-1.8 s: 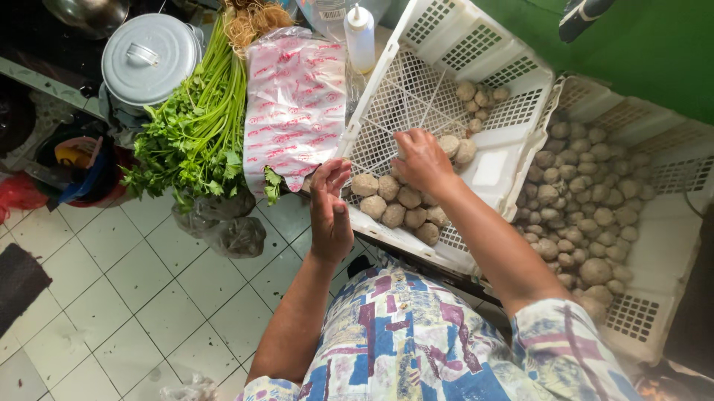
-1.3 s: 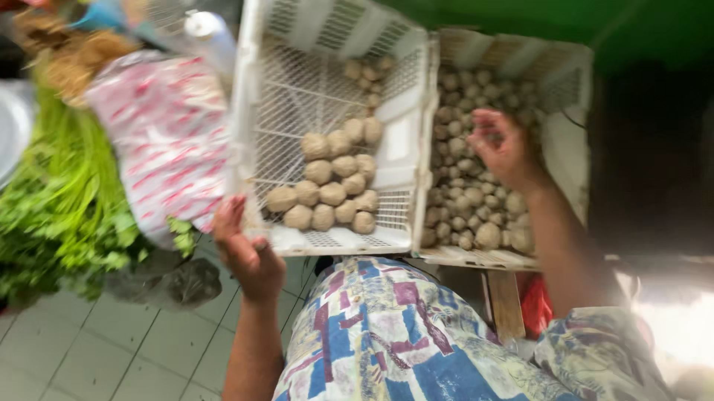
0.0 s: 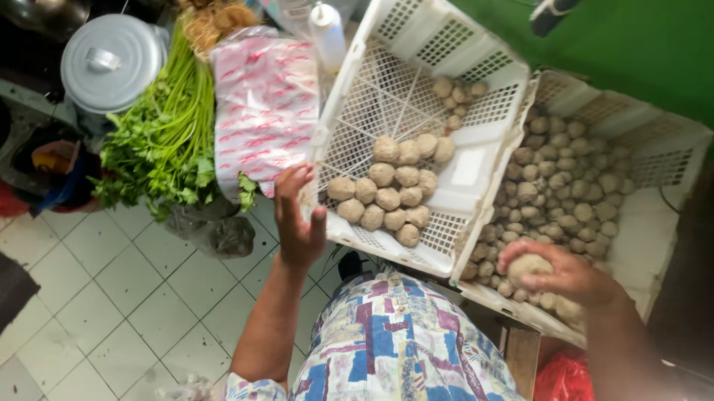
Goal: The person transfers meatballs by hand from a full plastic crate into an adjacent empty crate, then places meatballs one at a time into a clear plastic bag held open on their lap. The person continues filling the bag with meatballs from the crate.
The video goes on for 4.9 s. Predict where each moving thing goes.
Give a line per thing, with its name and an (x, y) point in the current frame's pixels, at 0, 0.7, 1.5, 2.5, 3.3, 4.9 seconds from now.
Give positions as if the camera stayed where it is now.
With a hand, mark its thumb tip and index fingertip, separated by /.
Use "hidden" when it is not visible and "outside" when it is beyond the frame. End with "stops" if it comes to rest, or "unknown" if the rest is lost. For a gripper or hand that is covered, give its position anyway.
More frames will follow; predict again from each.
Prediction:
large meatball: (529, 270) (358, 151) stops
large meatball: hidden hidden (545, 264) (361, 175) stops
left hand: (325, 212)/(307, 175) (356, 198)/(340, 183) (327, 200)/(316, 185) (341, 189)/(321, 176) (547, 314)/(567, 284) outside
right hand: (528, 282)/(508, 265) (509, 220)/(514, 202) (534, 279)/(533, 259) (591, 273)/(596, 259) (535, 234)/(516, 223) (594, 253)/(598, 239)

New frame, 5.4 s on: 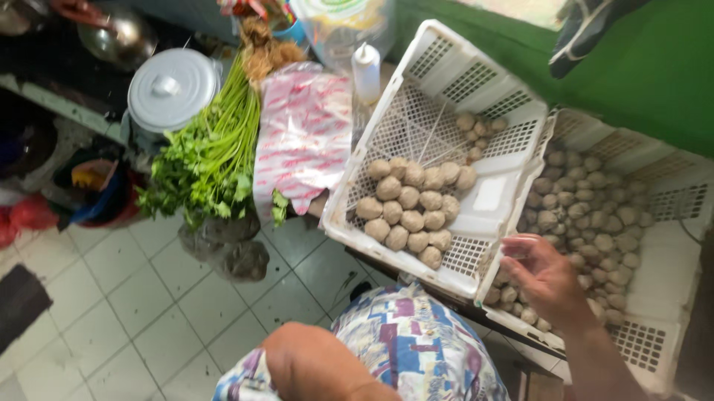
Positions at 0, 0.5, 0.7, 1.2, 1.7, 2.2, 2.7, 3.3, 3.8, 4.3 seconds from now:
large meatball: (604, 330) (604, 330) (602, 318) (561, 272) (395, 178) (403, 167) (403, 174) stops
right hand: (505, 261)/(505, 242) (603, 284)/(618, 277) (580, 319)/(594, 304) (537, 279)/(539, 263) (392, 182)/(386, 165) (405, 153)/(397, 154) (459, 190)/(457, 181) (605, 316)/(610, 305) (537, 313)/(537, 293) (534, 314)/(534, 288)

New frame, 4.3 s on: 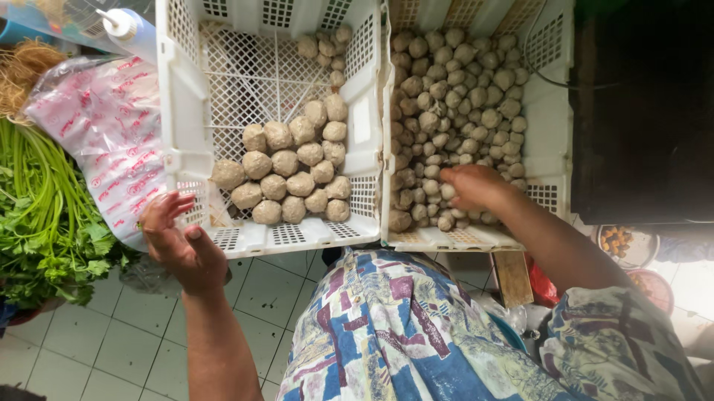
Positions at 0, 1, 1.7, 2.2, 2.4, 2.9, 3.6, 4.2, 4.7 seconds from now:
large meatball: (399, 221) (416, 209) (226, 216) stops
large meatball: hidden hidden hidden hidden hidden (412, 217) (217, 190) stops
left hand: (194, 228)/(172, 196) (193, 228)/(184, 187) (182, 235)/(167, 185) (181, 247)/(168, 199) (181, 245)/(164, 200) (189, 241)/(172, 194) (189, 230)/(173, 186) (189, 241)/(171, 198) (182, 240)/(160, 201)
right hand: (453, 205)/(446, 180) (431, 208)/(431, 182) (271, 198)/(262, 174) (409, 227)/(400, 210) (395, 234)/(388, 216) (406, 231)/(395, 219) (295, 187)/(282, 161) (452, 170)/(464, 144) (422, 216)/(411, 196)

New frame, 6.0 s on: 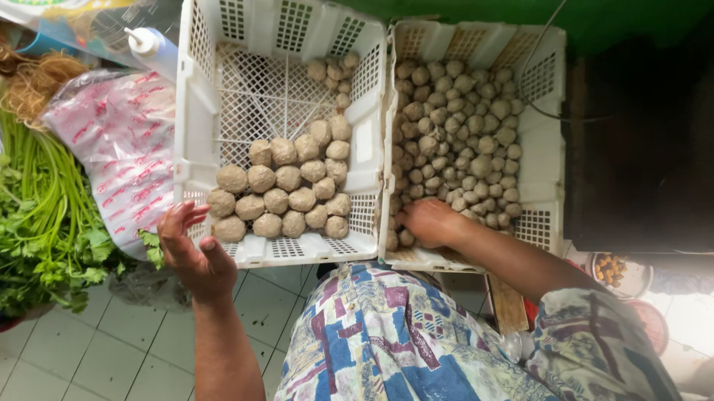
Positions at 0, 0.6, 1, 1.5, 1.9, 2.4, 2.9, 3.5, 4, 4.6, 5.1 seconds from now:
large meatball: hidden (344, 186) (306, 184) stops
large meatball: hidden hidden hidden hidden (433, 215) (306, 227) stops
left hand: (208, 238)/(188, 204) (215, 224)/(196, 192) (214, 233)/(199, 197) (210, 241)/(194, 206) (209, 237)/(188, 203) (207, 230)/(188, 199) (210, 233)/(190, 200) (207, 235)/(190, 202) (204, 232)/(183, 202) (202, 234)/(177, 204) (198, 237)/(171, 207)
right hand: (418, 233)/(403, 220) (349, 194)/(342, 175) (400, 146)/(403, 133) (435, 221)/(423, 207) (422, 231)/(414, 217) (380, 186)/(377, 178) (412, 225)/(394, 207) (411, 238)/(398, 214) (411, 194)/(409, 169) (437, 231)/(425, 215) (410, 205)/(410, 182)

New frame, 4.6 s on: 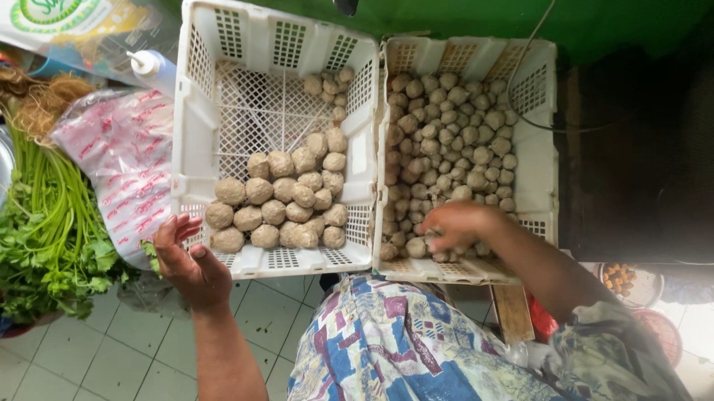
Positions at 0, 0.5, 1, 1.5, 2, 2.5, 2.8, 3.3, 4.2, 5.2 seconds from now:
right hand: (434, 241)/(423, 224) (407, 214)/(408, 192) (435, 128)/(452, 105) (403, 241)/(408, 218) (407, 120)/(412, 92) (402, 178)/(400, 149) (440, 233)/(423, 210) (391, 121)/(392, 99) (438, 137)/(466, 114) (478, 183)/(498, 175)

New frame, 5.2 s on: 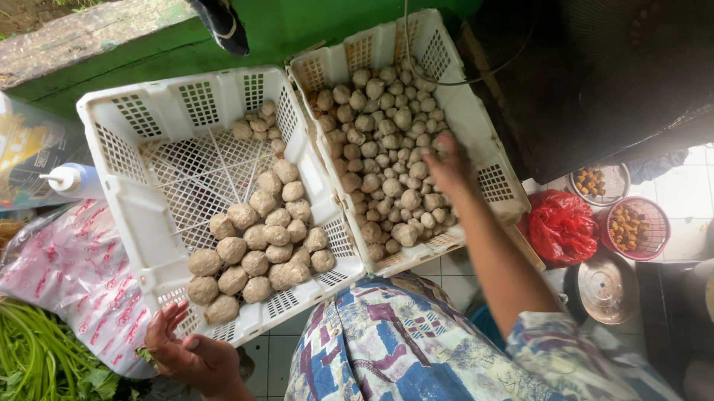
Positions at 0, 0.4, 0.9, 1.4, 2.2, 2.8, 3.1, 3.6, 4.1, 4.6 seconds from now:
clear plastic bag with red print: (80, 284) (80, 284) (80, 284) (80, 284) (80, 284) (80, 284) (80, 284) (80, 284) (93, 276) (100, 282)
left hand: (189, 338)/(163, 314) (193, 334)/(164, 310) (193, 334)/(166, 311) (195, 313)/(161, 299) (199, 299)/(167, 288) (220, 288)/(189, 272) (199, 342)/(190, 318) (124, 293)/(99, 270) (53, 260)/(67, 265) (78, 273)/(58, 274)
right hand: (421, 155)/(435, 140) (411, 158)/(424, 154) (447, 193)/(447, 166) (416, 197)/(409, 168) (236, 122)/(241, 113) (215, 131)/(210, 115) (222, 124)/(218, 101) (407, 193)/(418, 179) (405, 199)/(417, 184) (392, 209)/(400, 196)

